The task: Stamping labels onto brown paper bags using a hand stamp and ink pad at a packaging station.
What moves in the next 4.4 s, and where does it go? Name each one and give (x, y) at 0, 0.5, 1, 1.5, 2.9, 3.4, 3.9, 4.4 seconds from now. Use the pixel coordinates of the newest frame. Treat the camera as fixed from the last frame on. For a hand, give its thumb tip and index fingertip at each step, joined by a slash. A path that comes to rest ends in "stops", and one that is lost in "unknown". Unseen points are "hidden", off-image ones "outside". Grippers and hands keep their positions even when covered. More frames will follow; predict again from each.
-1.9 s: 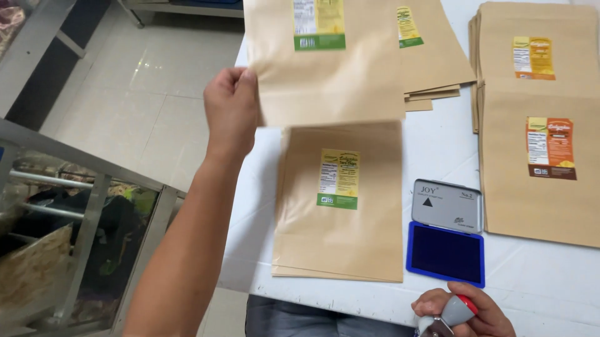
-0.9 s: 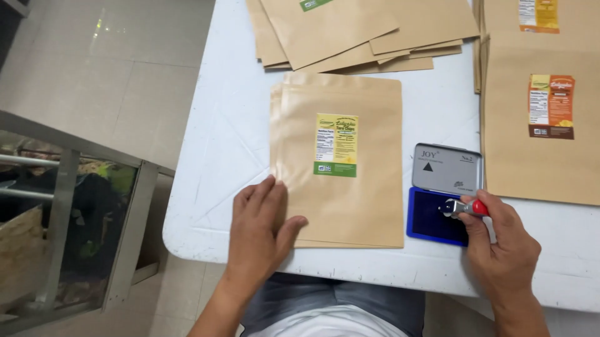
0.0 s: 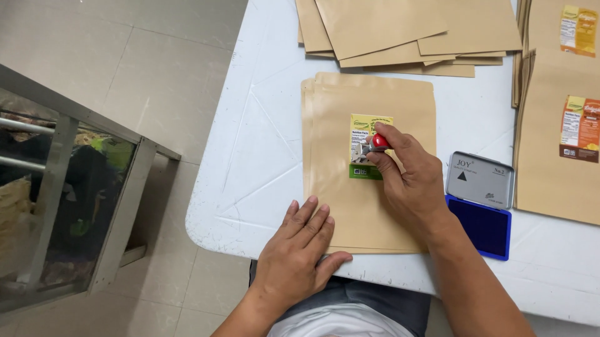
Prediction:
hand stamp with red and gray handle: (371, 147) (366, 151) (365, 152) (422, 178) (394, 225) (453, 290) (507, 268) (508, 225)
brown paper bag with yellow-green label: (372, 161) (372, 161) (372, 161) (372, 161) (376, 159) (401, 47) (477, 10) (477, 10)
left hand: (353, 256)/(333, 221) (353, 254)/(334, 219) (354, 254)/(334, 219) (327, 242)/(312, 204) (321, 181)/(320, 171) (339, 93)/(340, 82) (380, 79)/(377, 69) (353, 244)/(350, 220)
right hand: (375, 154)/(379, 128) (369, 156)/(371, 131) (368, 156)/(372, 135) (431, 185)/(445, 156) (401, 231)/(403, 201) (466, 298)/(463, 252) (513, 278)/(530, 247) (510, 231)/(527, 215)

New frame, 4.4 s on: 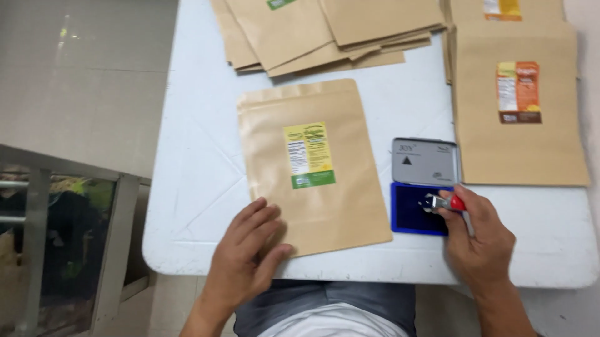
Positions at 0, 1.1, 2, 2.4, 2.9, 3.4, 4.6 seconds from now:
hand stamp with red and gray handle: (442, 203) (296, 161) (294, 166) (342, 216) (344, 221) (344, 221) (351, 229)
left hand: (289, 246)/(282, 224) (276, 242)/(265, 223) (251, 224)/(243, 196) (240, 210)/(237, 189) (247, 186)/(241, 170) (245, 179)/(238, 164) (262, 184)/(264, 185)
right hand: (446, 208)/(456, 190) (304, 165)/(295, 142) (299, 169)/(293, 150) (347, 221)/(350, 191) (351, 227)/(353, 197) (350, 227)/(351, 198) (358, 234)/(359, 203)

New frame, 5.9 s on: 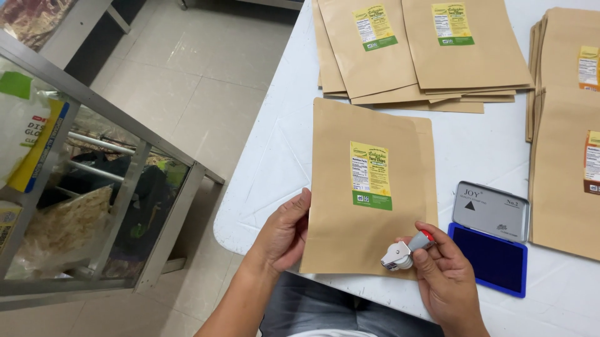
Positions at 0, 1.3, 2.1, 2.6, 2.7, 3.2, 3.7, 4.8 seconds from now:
hand stamp with red and gray handle: (408, 250) (408, 252) (408, 258) (426, 282) (426, 291) (430, 278) (469, 286) (404, 188)
brown paper bag with yellow-green label: (369, 189) (368, 185) (351, 191) (343, 188) (339, 170) (380, 9) (369, 40) (369, 40)
left hand: (310, 191)/(334, 192) (306, 191)/(316, 191) (301, 207)/(291, 216) (290, 207)/(288, 189) (278, 196)/(275, 177) (325, 33)/(307, 36) (301, 196)/(299, 183) (340, 271)/(327, 219)
right hand: (418, 254)/(420, 225) (418, 256)/(421, 228) (418, 262)/(420, 232) (436, 287)/(441, 256) (438, 297)/(440, 264) (441, 280)/(444, 253) (482, 296)/(490, 263) (405, 195)/(414, 168)

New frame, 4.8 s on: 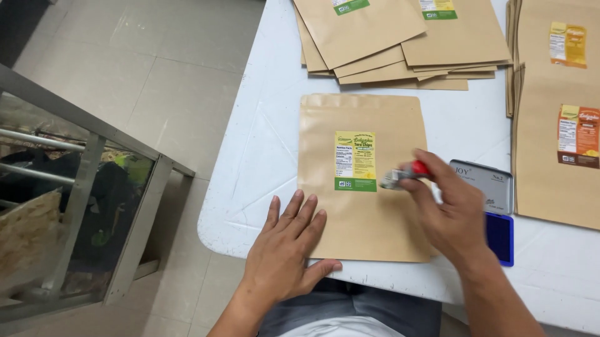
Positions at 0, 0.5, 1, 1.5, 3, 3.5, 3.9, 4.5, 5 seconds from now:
hand stamp with red and gray handle: (405, 174) (350, 161) (345, 163) (346, 165) (506, 268) (498, 265) (500, 262) (530, 228) (509, 226)
brown paper bag with yellow-green label: (358, 176) (358, 176) (358, 176) (358, 176) (267, 14) outside (423, 20) stops
left hand: (342, 266)/(323, 213) (341, 264)/(321, 211) (340, 263)/(321, 210) (341, 262)/(322, 210) (107, 135)/(124, 159) outside (429, 78)/(438, 48) (359, 280)/(354, 223) (358, 264)/(347, 229)
right hand: (406, 182)/(415, 153) (354, 166)/(353, 141) (348, 169)/(348, 146) (348, 171)/(349, 148) (527, 274)/(517, 241) (515, 276)/(509, 240) (515, 273)/(507, 241) (529, 238)/(549, 214) (509, 236)/(527, 211)

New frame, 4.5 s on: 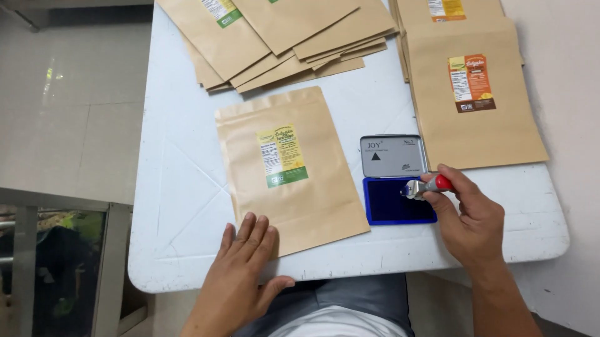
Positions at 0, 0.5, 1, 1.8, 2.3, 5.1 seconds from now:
hand stamp with red and gray handle: (427, 186) (414, 189) (277, 166) (264, 165) (263, 166) hidden
brown paper bag with yellow-green label: (288, 169) (213, 12) stops
left hand: (292, 280)/(274, 227) (285, 266)/(269, 234) (281, 264)/(265, 237) (279, 262)/(262, 237) (278, 261)/(261, 235) (215, 128)/(220, 116)
right hand: (429, 196)/(438, 169) (417, 198)/(425, 171) (285, 171)/(278, 147) (272, 170)/(260, 148) (270, 171)/(259, 150) unknown

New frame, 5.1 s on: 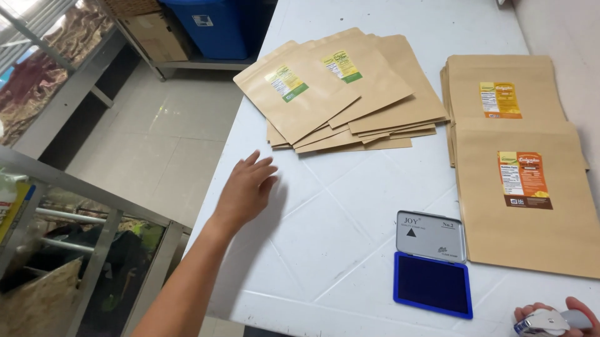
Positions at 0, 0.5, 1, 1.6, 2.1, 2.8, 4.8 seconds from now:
hand stamp with red and gray handle: hidden hidden hidden (535, 319) (498, 335) (512, 331) hidden
brown paper bag with yellow-green label: (352, 72) (352, 72) (352, 72) (352, 72) (352, 72) (352, 72) (357, 47)
brown paper bag with yellow-green label: (292, 91) (292, 91) (292, 91) (292, 91) (292, 91) (292, 91) (297, 63)
blue ink pad with metal lid: (431, 259) (431, 259) (431, 259) (431, 259) (426, 261) (422, 283) (422, 283)
loose pile of brown paper bags: (352, 112) (352, 112) (352, 112) (352, 112) (352, 112) (352, 112) (356, 86)
left hand: (271, 179)/(278, 170) (198, 244)/(200, 231) (196, 247)/(194, 233) (319, 246)/(323, 228) (423, 229)/(421, 215) (364, 206)/(367, 190) (331, 121)/(344, 85)

